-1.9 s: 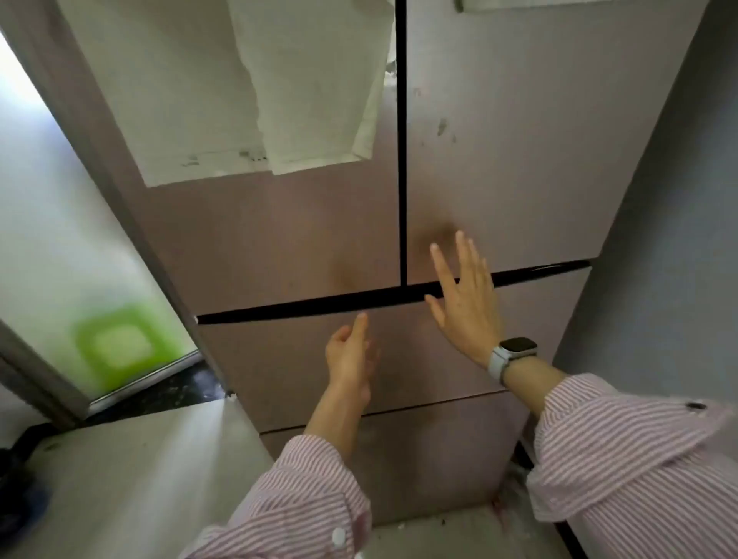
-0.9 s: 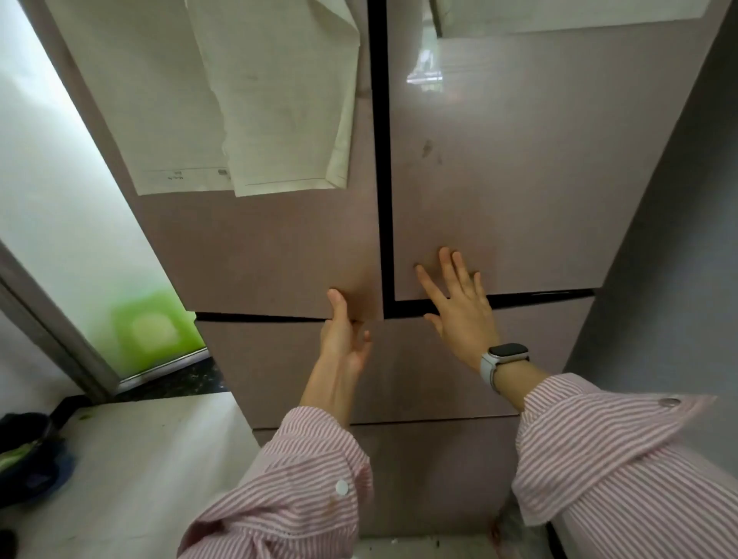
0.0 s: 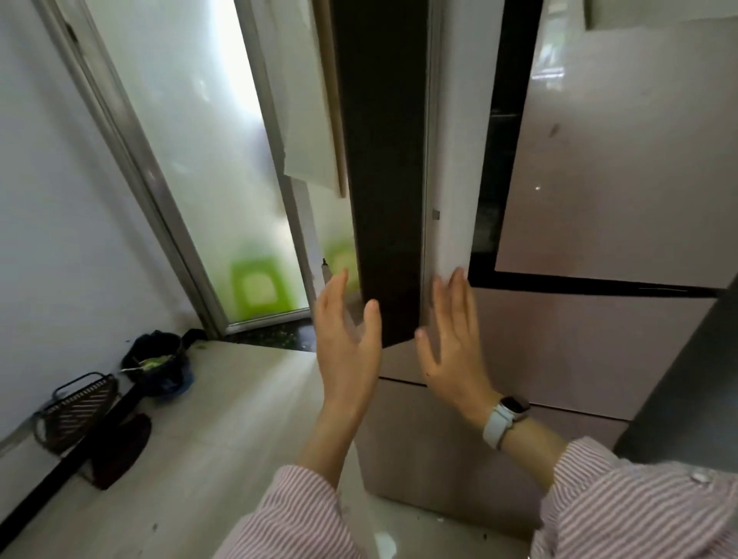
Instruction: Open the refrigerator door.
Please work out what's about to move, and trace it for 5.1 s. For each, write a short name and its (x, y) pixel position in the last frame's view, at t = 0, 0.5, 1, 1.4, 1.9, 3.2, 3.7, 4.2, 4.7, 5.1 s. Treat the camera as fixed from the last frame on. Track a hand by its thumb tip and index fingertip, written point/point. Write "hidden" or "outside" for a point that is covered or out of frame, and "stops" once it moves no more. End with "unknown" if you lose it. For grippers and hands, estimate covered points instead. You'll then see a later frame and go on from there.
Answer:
left upper refrigerator door: (386, 161) (278, 173) (241, 183) (230, 153) (227, 221) stops
right upper refrigerator door: (628, 144) (628, 144) (628, 144) (628, 144) (628, 144) outside outside outside outside hidden
left hand: (372, 296)/(341, 263) (277, 331)/(252, 276) (220, 310)/(158, 260) (175, 296)/(149, 262) (414, 252)/(414, 222) (723, 298)/outside outside outside (345, 450)/(342, 426) outside
right hand: (415, 327)/(440, 272) (320, 359)/(334, 296) (275, 353)/(260, 302) (261, 330)/(242, 297) (495, 257)/(483, 224) outside outside outside (431, 456)/(422, 444) outside

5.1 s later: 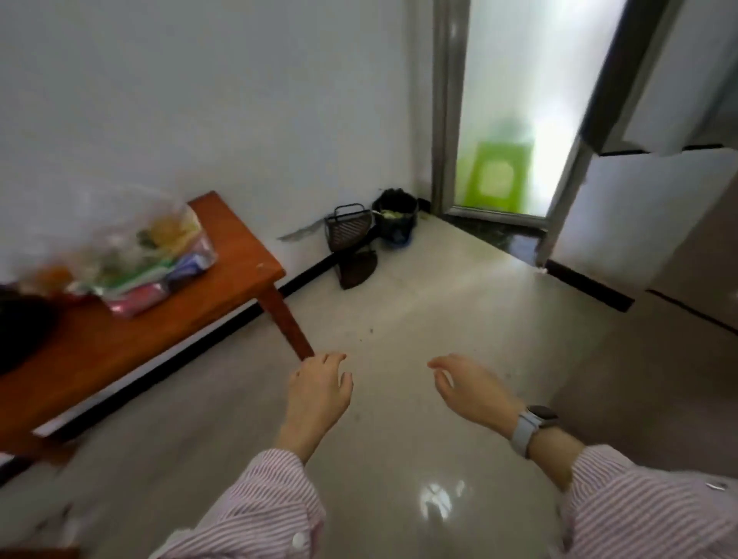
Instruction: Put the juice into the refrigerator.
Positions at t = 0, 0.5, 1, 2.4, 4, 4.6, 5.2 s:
orange juice bottle: (141, 244) (141, 244) (141, 244) (135, 253) (142, 261) stops
clear plastic shopping bag with red print: (144, 256) (144, 256) (144, 256) (152, 273) (133, 268) (138, 260) (138, 260)
left hand: (348, 364)/(345, 345) (115, 332)/(115, 320) (117, 223)/(111, 206) (175, 225)/(174, 223) (95, 270)/(62, 255) (90, 256)/(59, 237) (153, 247)/(145, 214)
right hand: (436, 367)/(427, 357) (182, 308)/(179, 306) (141, 200)/(140, 195) (213, 222)/(213, 219) (79, 239)/(91, 246) (105, 232)/(113, 237) (187, 218)/(184, 221)

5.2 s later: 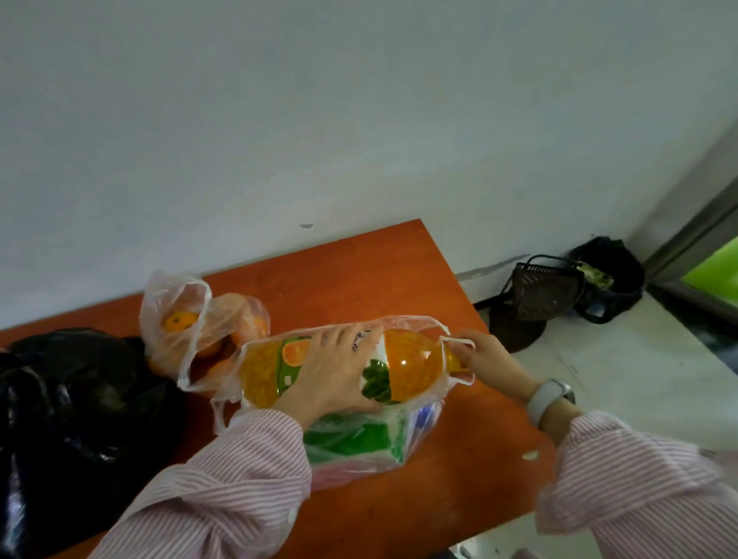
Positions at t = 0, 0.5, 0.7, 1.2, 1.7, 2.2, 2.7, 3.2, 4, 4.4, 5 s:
orange juice bottle: (344, 369) (314, 324) (291, 293) (399, 287) hidden hidden hidden hidden hidden hidden hidden
left hand: (391, 404)/(381, 316) (352, 343)/(309, 266) (312, 284)/(278, 249) (419, 250)/(397, 218) unknown
right hand: (448, 342)/(443, 348) (367, 244)/(365, 215) (341, 211)/(351, 167) (419, 296)/(455, 228) unknown

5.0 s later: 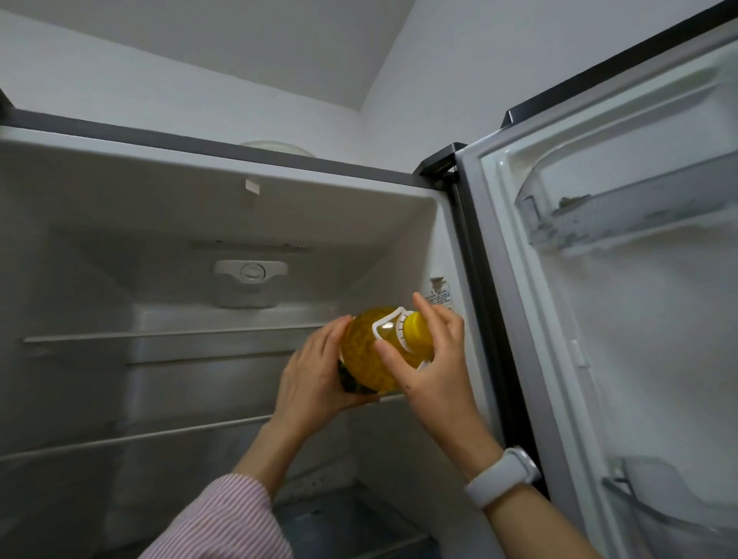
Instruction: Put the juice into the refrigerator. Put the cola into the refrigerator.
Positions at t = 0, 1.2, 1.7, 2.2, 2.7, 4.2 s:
orange juice bottle: (375, 352) (361, 370) (352, 373) (336, 380) hidden hidden
left hand: (379, 399)/(349, 314) (369, 377)/(368, 346) (353, 386)/(346, 364) (304, 459)/(304, 428) unknown
right hand: (377, 342)/(412, 288) (380, 407)/(394, 357) (377, 407)/(379, 358) (357, 473)/(356, 433) outside unknown

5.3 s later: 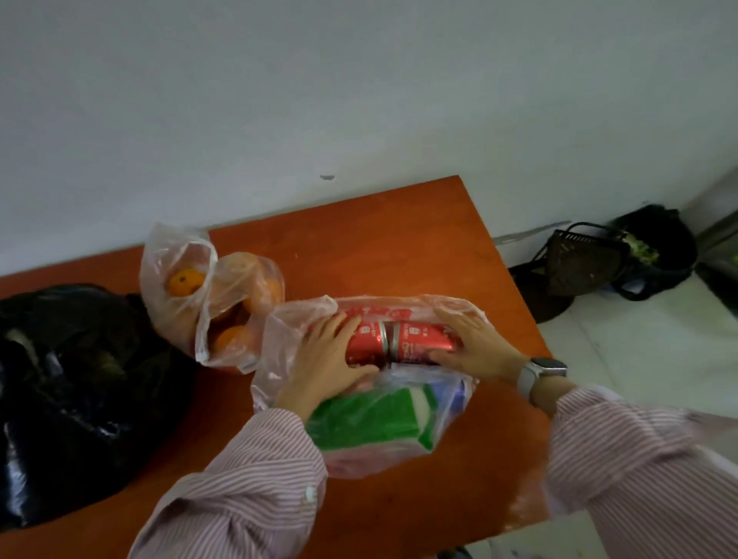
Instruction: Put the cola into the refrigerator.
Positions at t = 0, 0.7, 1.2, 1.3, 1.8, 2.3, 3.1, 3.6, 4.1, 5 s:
red cola can: (355, 343) (357, 337) (363, 333) (366, 327) (377, 312) (592, 500) hidden hidden hidden hidden
red cola can: (426, 343) (427, 340) (423, 340) (423, 334) (455, 313) outside hidden hidden hidden hidden
left hand: (381, 363)/(361, 309) (351, 330)/(352, 311) (388, 354)/(378, 314) (387, 347)/(375, 304) (367, 259)/(391, 283) outside/(635, 492) unknown
right hand: (424, 354)/(429, 303) (447, 319)/(450, 305) (417, 357)/(415, 306) (421, 356)/(420, 302) (449, 298)/(444, 292) outside unknown

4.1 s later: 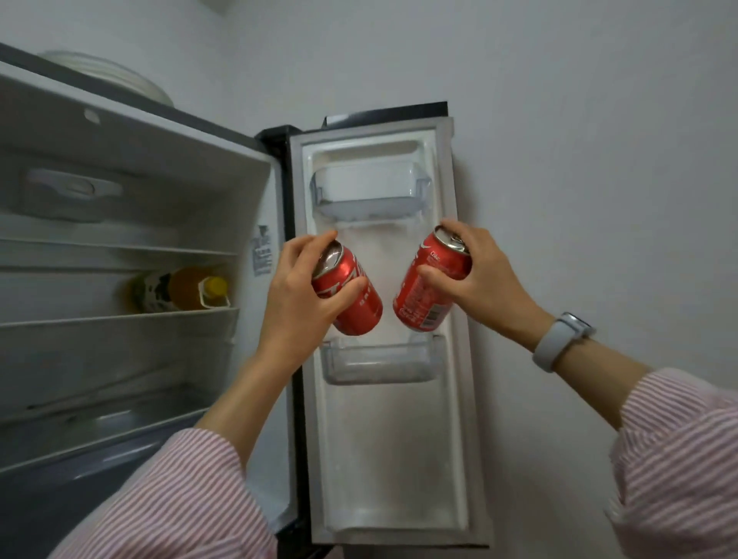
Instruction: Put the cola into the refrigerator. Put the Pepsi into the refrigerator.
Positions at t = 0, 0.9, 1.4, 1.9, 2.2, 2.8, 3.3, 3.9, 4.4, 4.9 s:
red cola can: (346, 289) (356, 329) (359, 330) (357, 327) (357, 327) hidden hidden hidden hidden hidden
red cola can: (432, 280) (398, 323) (398, 322) (397, 319) (397, 319) hidden hidden hidden hidden hidden
left hand: (359, 281)/(334, 228) (373, 300)/(363, 281) (372, 306)/(362, 278) (343, 331)/(332, 303) (304, 548)/(296, 504) unknown
right hand: (419, 270)/(435, 221) (379, 308)/(379, 281) (380, 310)/(381, 271) (394, 320)/(387, 301) (372, 518)/(361, 487) unknown

